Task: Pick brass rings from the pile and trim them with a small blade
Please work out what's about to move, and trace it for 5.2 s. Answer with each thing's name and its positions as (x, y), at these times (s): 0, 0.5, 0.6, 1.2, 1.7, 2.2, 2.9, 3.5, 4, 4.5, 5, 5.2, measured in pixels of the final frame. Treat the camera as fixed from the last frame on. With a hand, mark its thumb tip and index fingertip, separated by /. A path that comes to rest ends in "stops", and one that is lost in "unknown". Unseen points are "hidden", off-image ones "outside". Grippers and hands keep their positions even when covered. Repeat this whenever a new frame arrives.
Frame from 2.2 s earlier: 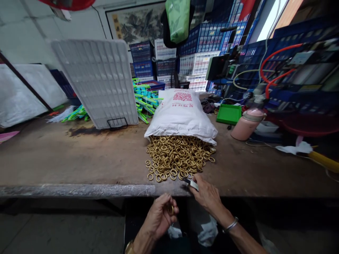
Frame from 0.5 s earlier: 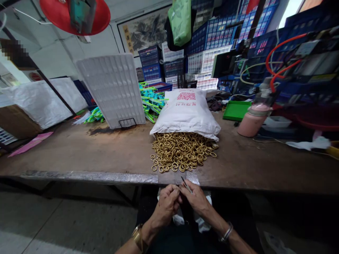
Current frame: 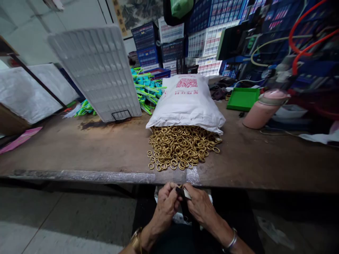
small blade with white handle: (184, 192) (192, 178) (193, 173) (192, 163) (199, 161) (201, 160) (191, 162) (190, 161) (190, 164) (189, 164) (184, 160) (186, 160)
handful of brass rings: hidden hidden (171, 202) (174, 186) hidden hidden hidden hidden hidden hidden hidden hidden
left hand: (180, 185)/(178, 193) (181, 191)/(183, 200) (177, 184)/(182, 195) (177, 171)/(178, 181) (185, 163)/(184, 163) (183, 161)/(183, 159) (182, 163)/(183, 166) (181, 163)/(181, 169) (179, 161)/(179, 166) (176, 161)/(176, 167) (171, 157)/(174, 164) (173, 159)/(174, 166)
right hand: (190, 197)/(183, 195) (198, 184)/(192, 180) (196, 175)/(190, 171) (189, 163)/(189, 165) (190, 160)/(189, 162) (190, 158)/(191, 163) (184, 160)/(182, 163) (182, 160)/(184, 166) (186, 164)/(185, 168) (194, 169)/(189, 167) (176, 159)/(176, 169) (178, 161)/(178, 166)

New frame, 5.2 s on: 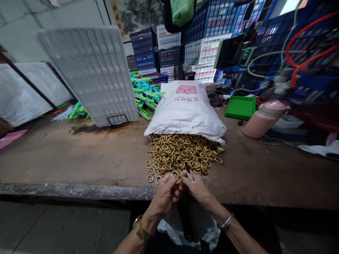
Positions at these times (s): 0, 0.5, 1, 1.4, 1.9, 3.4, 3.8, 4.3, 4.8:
small blade with white handle: (189, 174) (190, 177) (189, 180) (190, 178) (187, 182) (174, 176) (176, 175) (182, 181) (183, 180)
handful of brass rings: hidden hidden (173, 198) (175, 203) (172, 202) (172, 210) (167, 203) (169, 200) hidden
left hand: (176, 175)/(177, 182) (178, 178)/(178, 181) (179, 183)/(178, 184) (184, 192)/(182, 190) (180, 188)/(180, 186) (174, 192)/(180, 199) (169, 186)/(172, 192) (173, 181)/(173, 187) (175, 182)/(176, 190)
right hand: (180, 175)/(180, 180) (182, 175)/(182, 178) (178, 179)/(177, 178) (180, 177)/(181, 183) (177, 182)/(178, 187) (177, 180)/(174, 175) (180, 178)/(177, 176) (175, 180)/(177, 184) (175, 179)/(178, 189)

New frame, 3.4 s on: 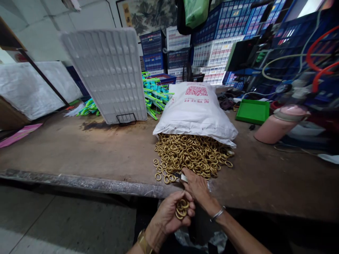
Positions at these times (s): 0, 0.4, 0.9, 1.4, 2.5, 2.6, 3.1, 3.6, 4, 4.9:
small blade with white handle: (182, 176) (184, 175) (191, 181) (193, 180) (192, 179) (192, 179) (185, 186) (189, 178) (191, 180) (196, 178)
handful of brass rings: (182, 209) (176, 201) (178, 199) hidden hidden hidden hidden hidden hidden (178, 200)
left hand: (184, 192)/(190, 199) (180, 185)/(181, 191) (184, 180)/(183, 186) (185, 182)/(185, 189) (182, 181)/(182, 187) (182, 180)/(182, 187) (182, 180)/(183, 186) (183, 185)/(185, 190) (185, 187)/(185, 197) (181, 187)/(182, 193)
right hand: (185, 180)/(182, 175) (188, 178)/(186, 176) (185, 179)/(186, 183) (184, 179)/(187, 189) (185, 177)/(184, 184) (186, 178)/(185, 184) (192, 192)/(184, 188) (195, 185)/(190, 183) (183, 179)/(184, 189) (188, 175)/(190, 185)

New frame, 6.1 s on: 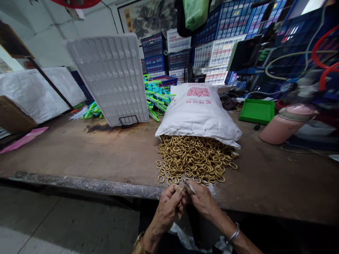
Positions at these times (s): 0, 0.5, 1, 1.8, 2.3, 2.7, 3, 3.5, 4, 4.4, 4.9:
small blade with white handle: (191, 188) (188, 193) (185, 187) (186, 182) (185, 182) (185, 182) (185, 182) (185, 183) (185, 183) (185, 184) (196, 183)
handful of brass rings: hidden hidden hidden (168, 204) (166, 202) (166, 201) (166, 200) (167, 201) (166, 200) (165, 197) hidden
left hand: (182, 190)/(182, 197) (181, 191)/(182, 199) (182, 194)/(182, 201) (169, 189)/(171, 196) (167, 187)/(169, 191) (167, 185)/(172, 189) (167, 185)/(169, 191) (168, 185)/(169, 191) (168, 185)/(169, 190) (167, 182)/(169, 187) (180, 184)/(181, 183)
right hand: (190, 192)/(187, 193) (192, 199)/(186, 199) (192, 193)/(185, 192) (191, 185)/(187, 181) (191, 185)/(187, 180) (192, 186)/(188, 179) (192, 185)/(188, 181) (192, 185)/(188, 180) (192, 186)/(188, 179) (193, 187)/(188, 184) (187, 184)/(192, 192)

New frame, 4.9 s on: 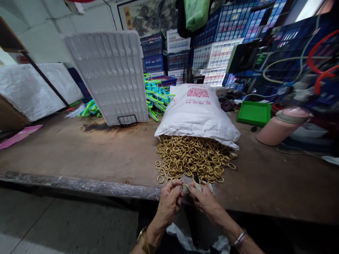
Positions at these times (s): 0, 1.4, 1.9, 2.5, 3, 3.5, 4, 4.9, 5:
small blade with white handle: (197, 183) (199, 191) (191, 208) (207, 196) (219, 199) (190, 182) (179, 179) (209, 178) (210, 180)
left hand: (181, 185)/(181, 184) (193, 200)/(192, 207) (191, 213)/(188, 217) (190, 235)/(189, 237) unknown
right hand: (188, 184)/(192, 192) (192, 193)/(193, 203) (199, 217)/(191, 214) (212, 204)/(206, 203) (216, 198)/(210, 199) (191, 185)/(185, 182) (184, 184)/(179, 180) (200, 178)/(200, 182) (201, 180)/(200, 184)

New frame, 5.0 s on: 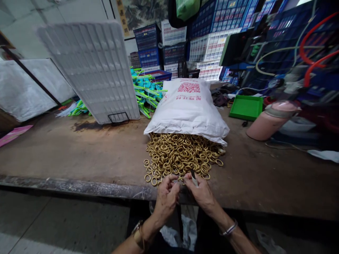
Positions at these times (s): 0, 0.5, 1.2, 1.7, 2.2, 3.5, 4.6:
small blade with white handle: (194, 179) (188, 178) (181, 185) (182, 181) (171, 179) (180, 182) (175, 179)
brass ring: (181, 181) (178, 182) (172, 181) (176, 188) (164, 194) hidden hidden
brass ring: hidden hidden hidden hidden hidden (171, 185) (167, 192)
left hand: (179, 182)/(179, 180) (178, 181)/(179, 186) (175, 179)/(175, 185) (176, 189)/(177, 196) (163, 188)/(166, 187) (170, 185)/(173, 193) (166, 191)/(167, 197)
right hand: (185, 179)/(185, 182) (180, 177)/(183, 184) (185, 189)/(180, 189) (189, 187)/(183, 185) (176, 183)/(173, 179) (173, 181)/(175, 188) (180, 184)/(176, 182)

